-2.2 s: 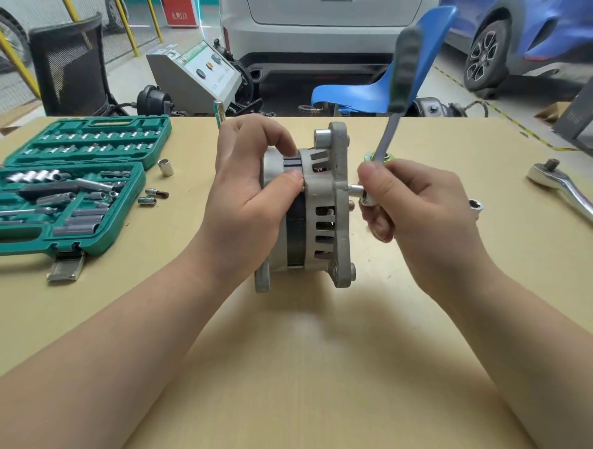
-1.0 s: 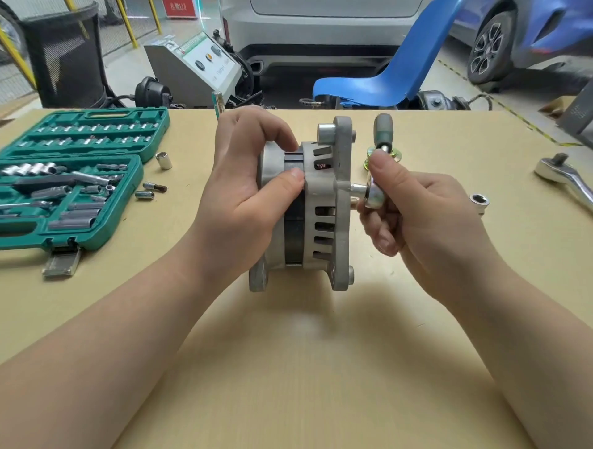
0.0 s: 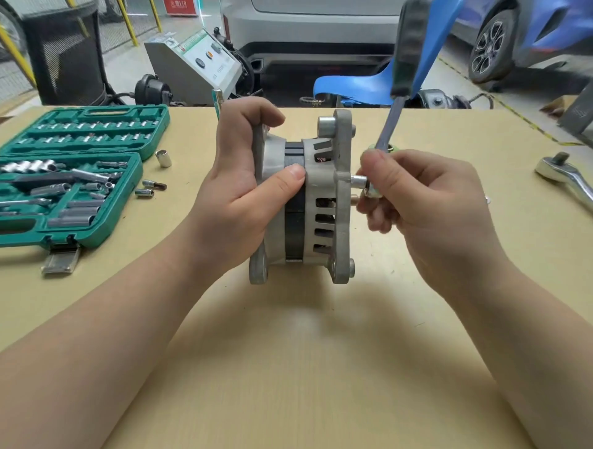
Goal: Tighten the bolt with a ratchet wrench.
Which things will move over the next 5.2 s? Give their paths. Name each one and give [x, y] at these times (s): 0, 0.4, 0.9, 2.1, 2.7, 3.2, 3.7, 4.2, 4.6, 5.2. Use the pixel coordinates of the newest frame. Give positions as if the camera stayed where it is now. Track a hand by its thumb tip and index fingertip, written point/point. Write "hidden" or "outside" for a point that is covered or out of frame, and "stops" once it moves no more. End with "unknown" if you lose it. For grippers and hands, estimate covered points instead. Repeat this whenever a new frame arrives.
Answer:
green-handled ratchet wrench: [399, 97] [382, 122] [403, 253] [429, 172] [428, 115] [400, 109] [415, 94] [393, 123] [447, 214] [442, 128]
right hand: [369, 154]/[361, 189] [372, 143]/[371, 195] [360, 216]/[370, 170] [359, 205]/[371, 156] [367, 173]/[367, 171] [379, 155]/[366, 184] [364, 172]/[366, 172] [374, 164]/[361, 195] [363, 202]/[369, 166] [369, 177]/[367, 164]

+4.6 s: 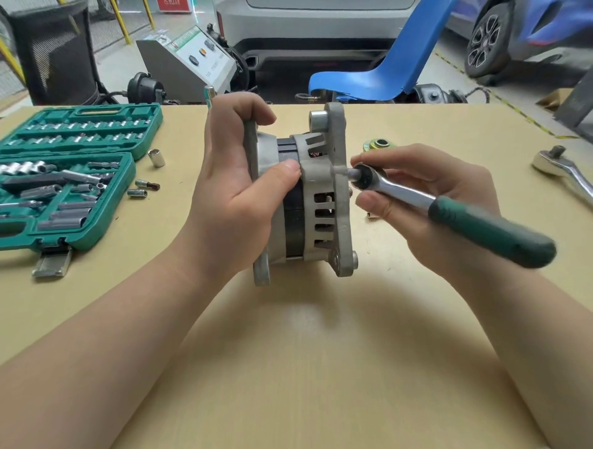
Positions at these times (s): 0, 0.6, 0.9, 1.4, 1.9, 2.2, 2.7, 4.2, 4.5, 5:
silver alternator: [302, 194] [302, 195] [304, 195] [304, 195] [296, 205] [297, 217] [290, 224] [271, 217] [273, 207] [264, 199]
green-handled ratchet wrench: [443, 210] [437, 122] [421, 96] [410, 95] [386, 155] [373, 178] [359, 192] hidden hidden [347, 205]
left hand: [288, 169]/[268, 124] [287, 168]/[268, 123] [288, 165]/[268, 120] [273, 149]/[271, 117] [245, 133]/[270, 116] [254, 149]/[269, 134] [251, 157]/[267, 136] [212, 129]/[228, 161] [228, 159]/[222, 130] [217, 168]/[217, 146]
right hand: [359, 200]/[364, 163] [363, 174]/[362, 161] [364, 157]/[358, 167] [385, 139]/[366, 168] [382, 186]/[373, 200] [373, 194]/[375, 215] [365, 206]/[365, 184] [319, 194]/[344, 245] [350, 184]/[352, 202] [425, 153]/[410, 161]

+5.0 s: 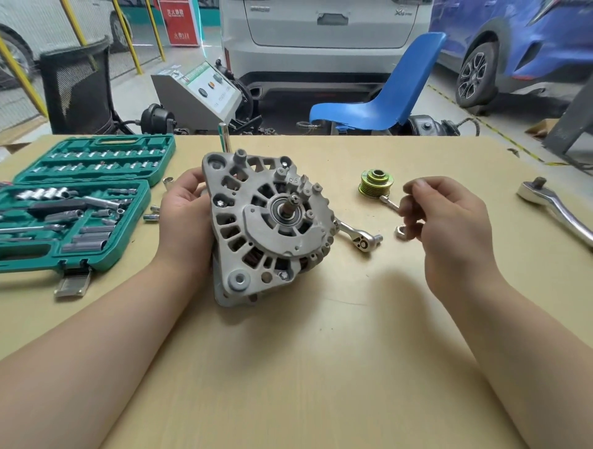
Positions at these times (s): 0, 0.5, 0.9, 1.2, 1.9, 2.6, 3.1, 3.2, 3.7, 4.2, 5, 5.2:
silver alternator: [271, 225] [280, 224] [280, 227] [279, 227] [278, 225] [271, 225] [270, 225] [271, 224] [288, 227] [308, 230] [313, 226] [306, 244]
left hand: [229, 196]/[230, 177] [232, 202]/[232, 181] [231, 202]/[232, 183] [231, 204]/[234, 184] [224, 179]/[223, 174] [202, 174]/[219, 180] [202, 174]/[232, 182] [202, 174]/[230, 181] [223, 167]/[244, 162] [262, 221]/[266, 168] [301, 257]/[265, 165] [303, 299]/[282, 166]
right hand: [416, 186]/[403, 193] [441, 226]/[426, 194] [446, 226]/[434, 203] [417, 209]/[421, 200] [409, 215]/[407, 206] [298, 199]/[298, 193] [312, 190]/[304, 191] [313, 190]/[306, 189] [331, 194]/[325, 172] [345, 183]/[328, 173] [342, 213]/[323, 188] [335, 234]/[315, 199]

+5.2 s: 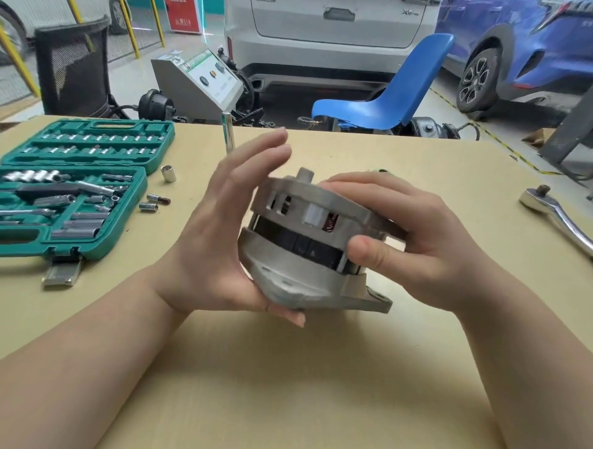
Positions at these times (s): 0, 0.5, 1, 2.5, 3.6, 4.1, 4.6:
silver alternator: [313, 243] [316, 242] [324, 198] [304, 214] [317, 229] [280, 223] [284, 226]
left hand: [308, 300]/[291, 159] [319, 303]/[295, 177] [341, 196]/[323, 136] [298, 138]/[293, 188] [333, 225]/[291, 158] [245, 185]/[271, 159] [253, 177]/[280, 162]
right hand: [344, 233]/[323, 195] [348, 230]/[355, 203] [342, 244]/[361, 153] [350, 173]/[323, 183] [370, 188]/[360, 232] [346, 183]/[333, 219] [369, 188]/[382, 179]

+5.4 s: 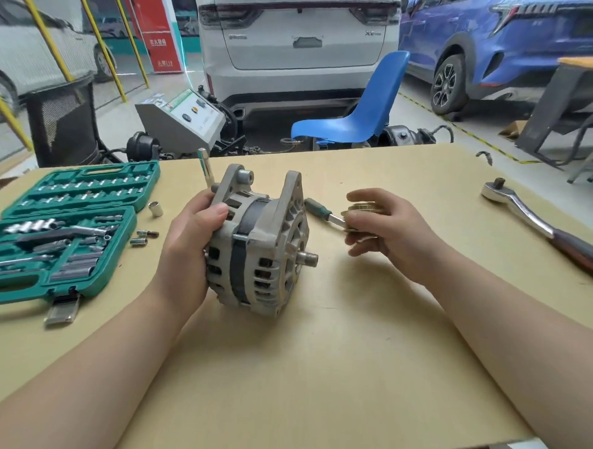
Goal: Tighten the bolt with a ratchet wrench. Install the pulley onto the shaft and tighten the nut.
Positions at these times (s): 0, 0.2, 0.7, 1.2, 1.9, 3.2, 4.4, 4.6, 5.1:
gold grooved pulley: [365, 218] [345, 251] [333, 265] [335, 265] [328, 261] [316, 258] [317, 258] [317, 258] [306, 271]
steel hex nut: hidden hidden hidden hidden hidden hidden [381, 240] [380, 237] [366, 244]
right hand: [346, 220]/[344, 203] [333, 276]/[324, 223] [312, 286]/[311, 221] [311, 284]/[311, 221] [311, 286]/[312, 228] [318, 275]/[346, 269] [378, 217]/[377, 214] [373, 244]/[372, 234] [356, 266]/[365, 262]

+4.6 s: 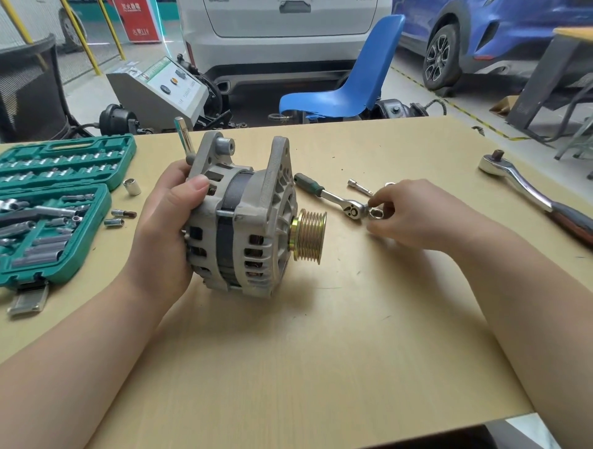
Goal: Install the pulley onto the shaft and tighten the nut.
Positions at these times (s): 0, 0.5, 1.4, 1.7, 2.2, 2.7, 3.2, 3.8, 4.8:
gold grooved pulley: [309, 236] [298, 250] [300, 238] [303, 227] stops
steel hex nut: [375, 213] [361, 220] [328, 236] hidden hidden hidden hidden hidden hidden
left hand: [202, 181]/[223, 168] [197, 177]/[229, 172] [186, 186]/[196, 200] [192, 184]/[195, 185] [196, 181]/[196, 181] [176, 175]/[201, 180] [179, 172]/[212, 170] [184, 172]/[203, 167] [184, 174]/[205, 172]
right hand: [369, 220]/[367, 210] [350, 244]/[360, 240] [327, 241]/[331, 238] [323, 233]/[326, 226] [320, 230]/[314, 226] [315, 229]/[311, 220] [318, 235]/[312, 225] [318, 227]/[318, 237] [320, 227]/[315, 225]

